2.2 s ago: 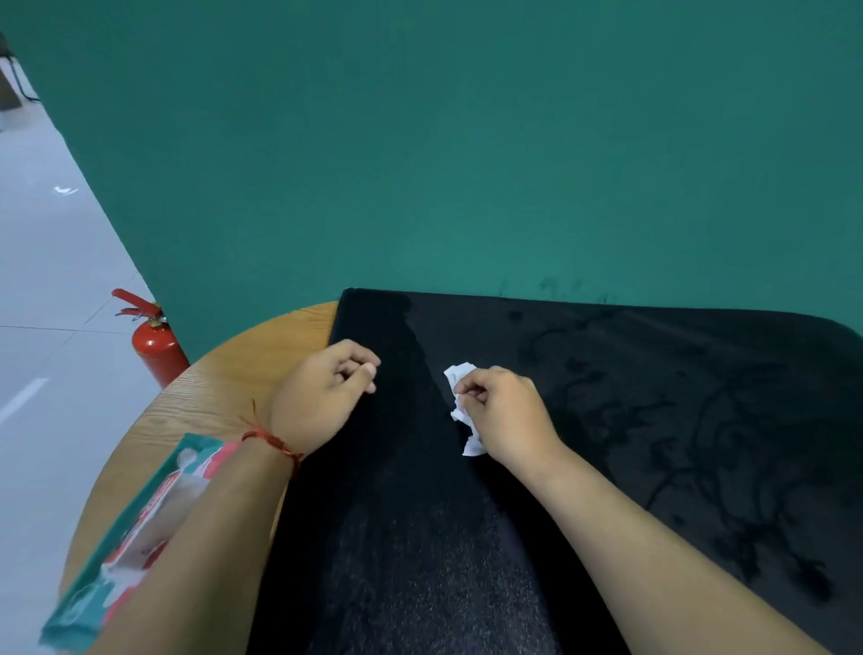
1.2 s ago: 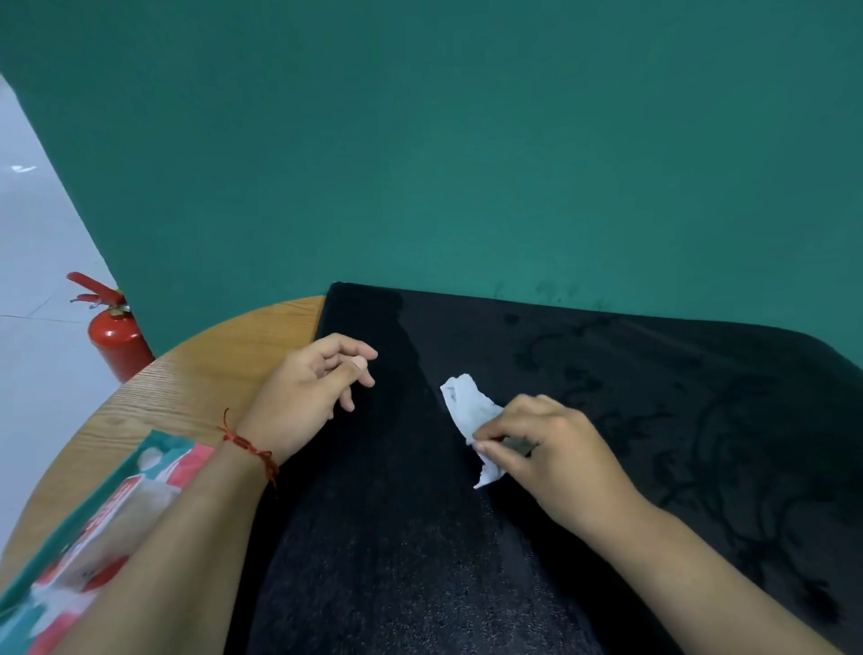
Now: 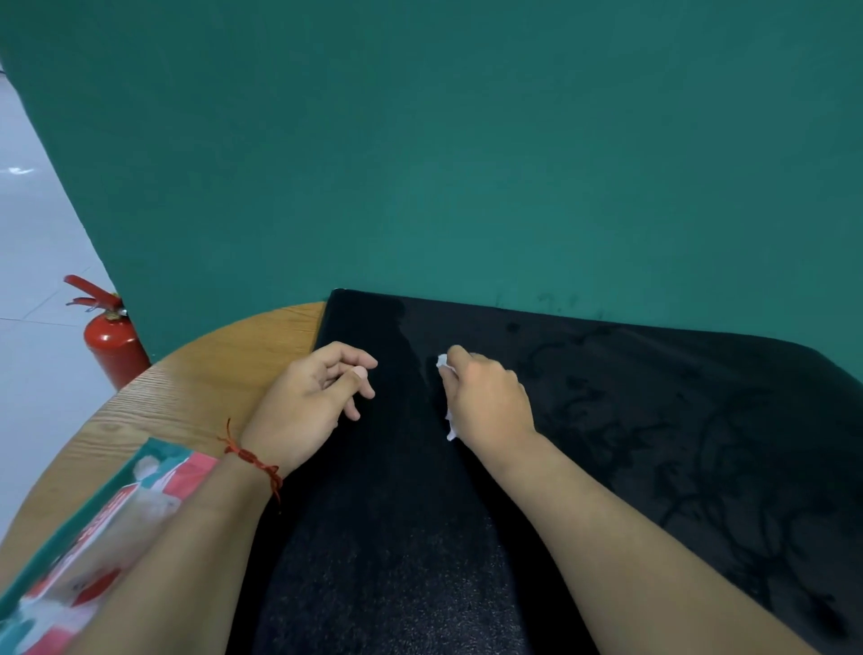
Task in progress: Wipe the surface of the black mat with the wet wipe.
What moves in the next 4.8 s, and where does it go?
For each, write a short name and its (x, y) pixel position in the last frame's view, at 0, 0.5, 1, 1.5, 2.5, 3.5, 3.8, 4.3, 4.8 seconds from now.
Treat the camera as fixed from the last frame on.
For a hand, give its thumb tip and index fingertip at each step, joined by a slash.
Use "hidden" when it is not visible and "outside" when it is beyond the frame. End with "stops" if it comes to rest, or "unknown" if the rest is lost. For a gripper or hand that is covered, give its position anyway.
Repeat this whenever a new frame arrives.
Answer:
white wet wipe: (448, 394) (388, 309) (511, 326) (497, 310) (568, 335) (586, 356) (431, 348) (539, 355) (409, 384)
left hand: (358, 368)/(376, 366) (358, 368)/(373, 361) (357, 367)/(372, 359) (359, 364)/(373, 354) (359, 367)/(373, 354) (358, 364)/(372, 349) stops
right hand: (452, 370)/(461, 379) (395, 308)/(394, 305) (514, 347)/(512, 321) (509, 328)/(490, 316) (586, 361)/(560, 339) (597, 377)/(587, 373) (464, 371)/(438, 360) (555, 372)/(548, 367) (441, 414)/(407, 391)

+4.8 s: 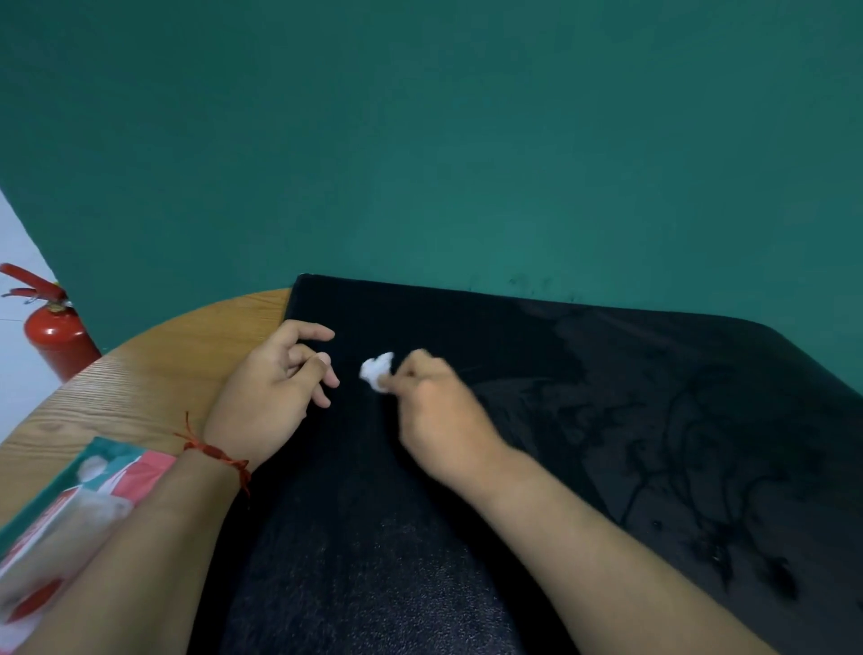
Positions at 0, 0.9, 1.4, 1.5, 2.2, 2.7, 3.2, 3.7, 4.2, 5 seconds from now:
white wet wipe: (379, 371) (532, 378) (521, 390) (543, 370) (455, 522) (503, 523) (513, 518) outside (555, 503) (598, 574)
left hand: (320, 357)/(334, 335) (324, 354)/(336, 335) (326, 358)/(342, 344) (332, 362)/(348, 354) (356, 397)/(380, 397) (490, 537)/(492, 559) (490, 514)/(507, 522) outside (536, 501)/(549, 510) (573, 571)/(585, 574)
right hand: (412, 401)/(377, 379) (540, 389)/(530, 389) (532, 402)/(527, 397) (557, 378)/(548, 371) (480, 527)/(464, 528) (701, 509)/(694, 491) (719, 527)/(711, 501) (719, 528)/(709, 504) (724, 513)/(710, 497) (725, 514)/(711, 503)

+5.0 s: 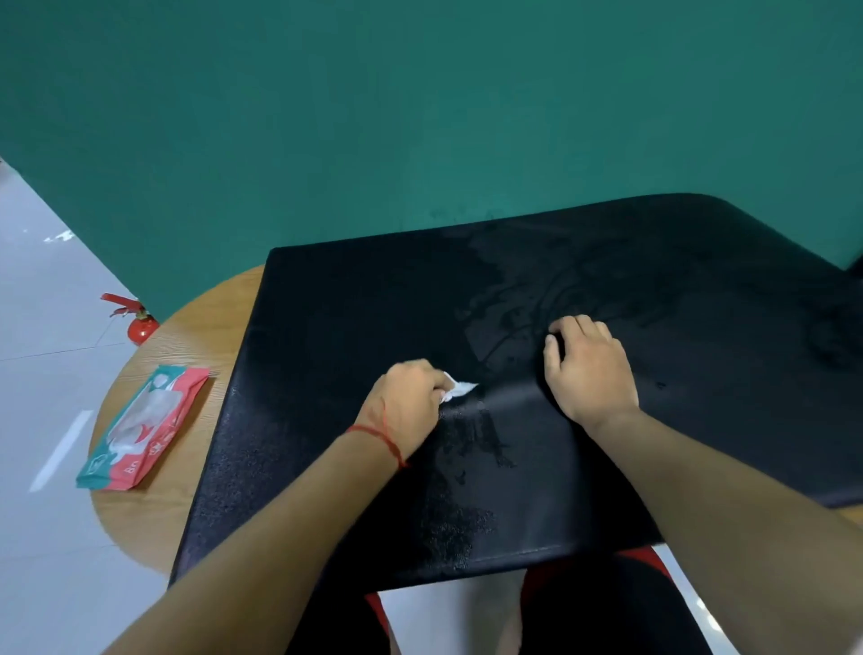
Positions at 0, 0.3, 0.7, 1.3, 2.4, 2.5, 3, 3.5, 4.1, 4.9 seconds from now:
white wet wipe: (456, 389) (474, 491) (487, 566) (486, 425) (532, 572) (551, 567) (521, 432) (474, 308) (486, 301) (579, 521)
left hand: (434, 388)/(450, 392) (439, 500)/(460, 502) (459, 577)/(488, 573) (459, 427)/(483, 433) (504, 575)/(530, 568) (523, 566)/(547, 563) (498, 428)/(515, 440) (458, 306)/(467, 307) (464, 299)/(482, 300) (558, 516)/(575, 525)
right hand: (556, 339)/(558, 337) (558, 339)/(558, 338) (558, 338)/(558, 338) (559, 337)/(558, 338) (559, 335)/(560, 336) (559, 335)/(560, 335) (561, 334)/(559, 339) (560, 334)/(556, 338) (560, 332)/(557, 335) (570, 330)/(565, 320)

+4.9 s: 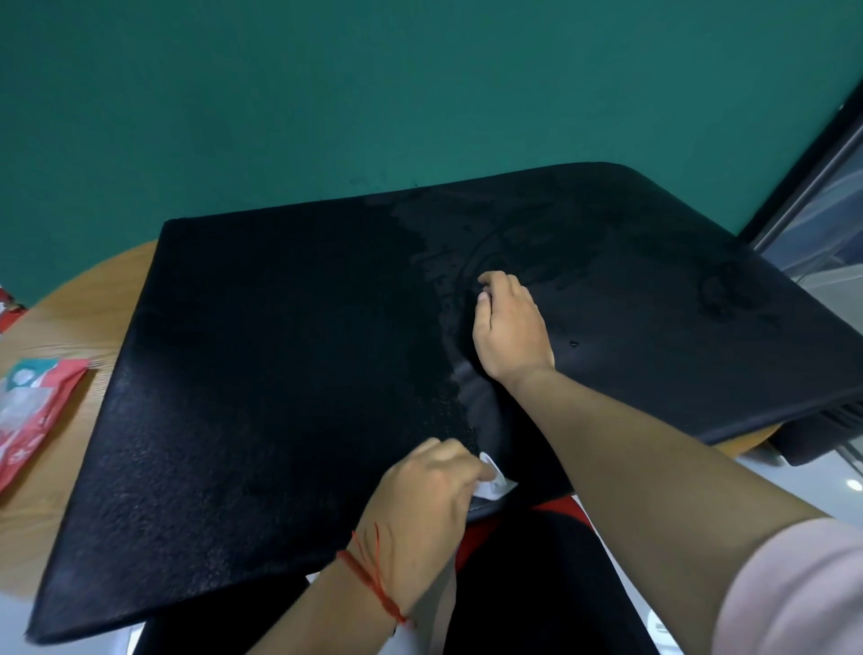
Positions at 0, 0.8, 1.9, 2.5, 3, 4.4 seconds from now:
white wet wipe: (491, 481) (491, 455) (480, 444) (482, 461) (445, 339) (406, 188)
left hand: (472, 478)/(490, 485) (464, 412)/(465, 410) (372, 355)/(361, 351) (361, 328)/(353, 346) (362, 329)/(354, 345) (369, 324)/(363, 299)
right hand: (487, 295)/(483, 286) (496, 291)/(485, 285) (487, 459)/(481, 463) (490, 477)/(482, 471) (450, 343)/(446, 336) (417, 187)/(421, 196)

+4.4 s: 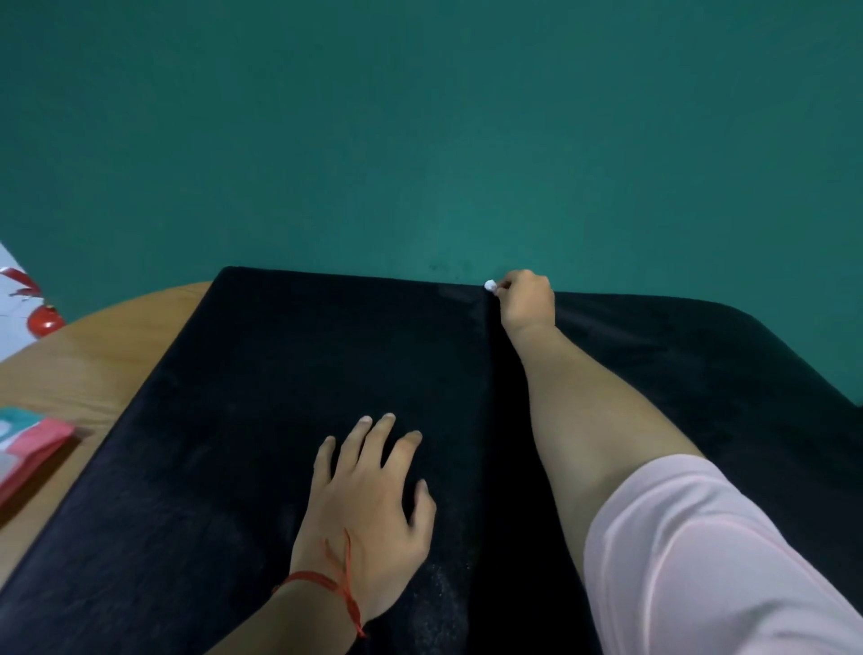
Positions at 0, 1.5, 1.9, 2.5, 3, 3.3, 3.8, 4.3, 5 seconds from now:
white wet wipe: (491, 286) (469, 390) (473, 307) (524, 288) (523, 318) (535, 357) (553, 449) (585, 629) outside
right hand: (505, 289)/(506, 299) (482, 397)/(477, 398) (480, 312)/(477, 312) (537, 291)/(531, 291) (560, 327)/(531, 329) (576, 372)/(537, 367) (612, 483)/(549, 465) outside/(580, 654) outside

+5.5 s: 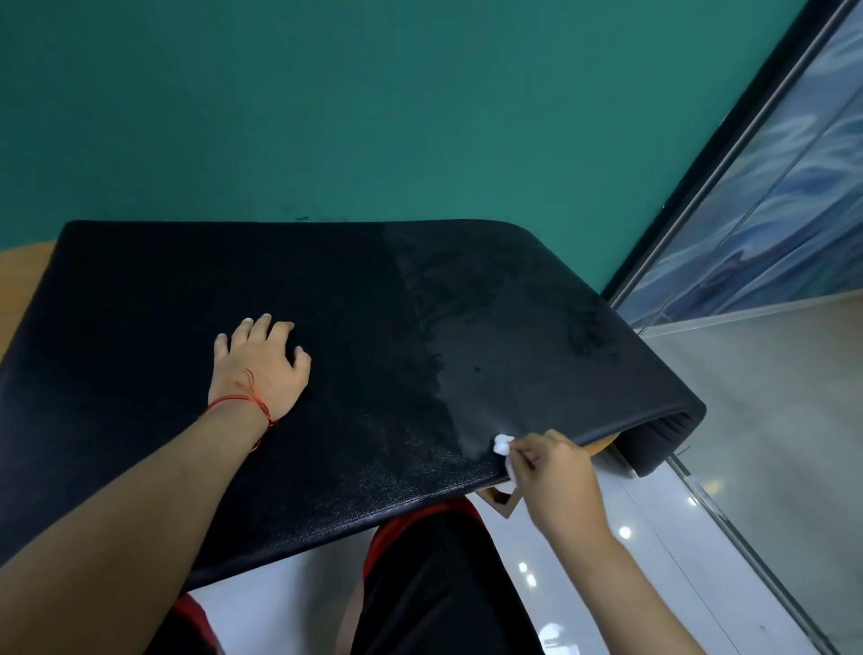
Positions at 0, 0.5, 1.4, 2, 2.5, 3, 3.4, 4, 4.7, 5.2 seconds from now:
white wet wipe: (506, 450) (481, 441) (428, 359) (400, 275) (385, 234) (393, 222) (398, 225) (394, 233) (405, 229) (420, 258)
right hand: (519, 457)/(510, 456) (501, 451)/(488, 453) (440, 360)/(438, 360) (405, 275)/(407, 275) (389, 233)/(390, 233) (406, 221)/(402, 224) (412, 225)/(402, 229) (399, 229)/(399, 232) (412, 227)/(413, 235) (447, 263)/(437, 271)

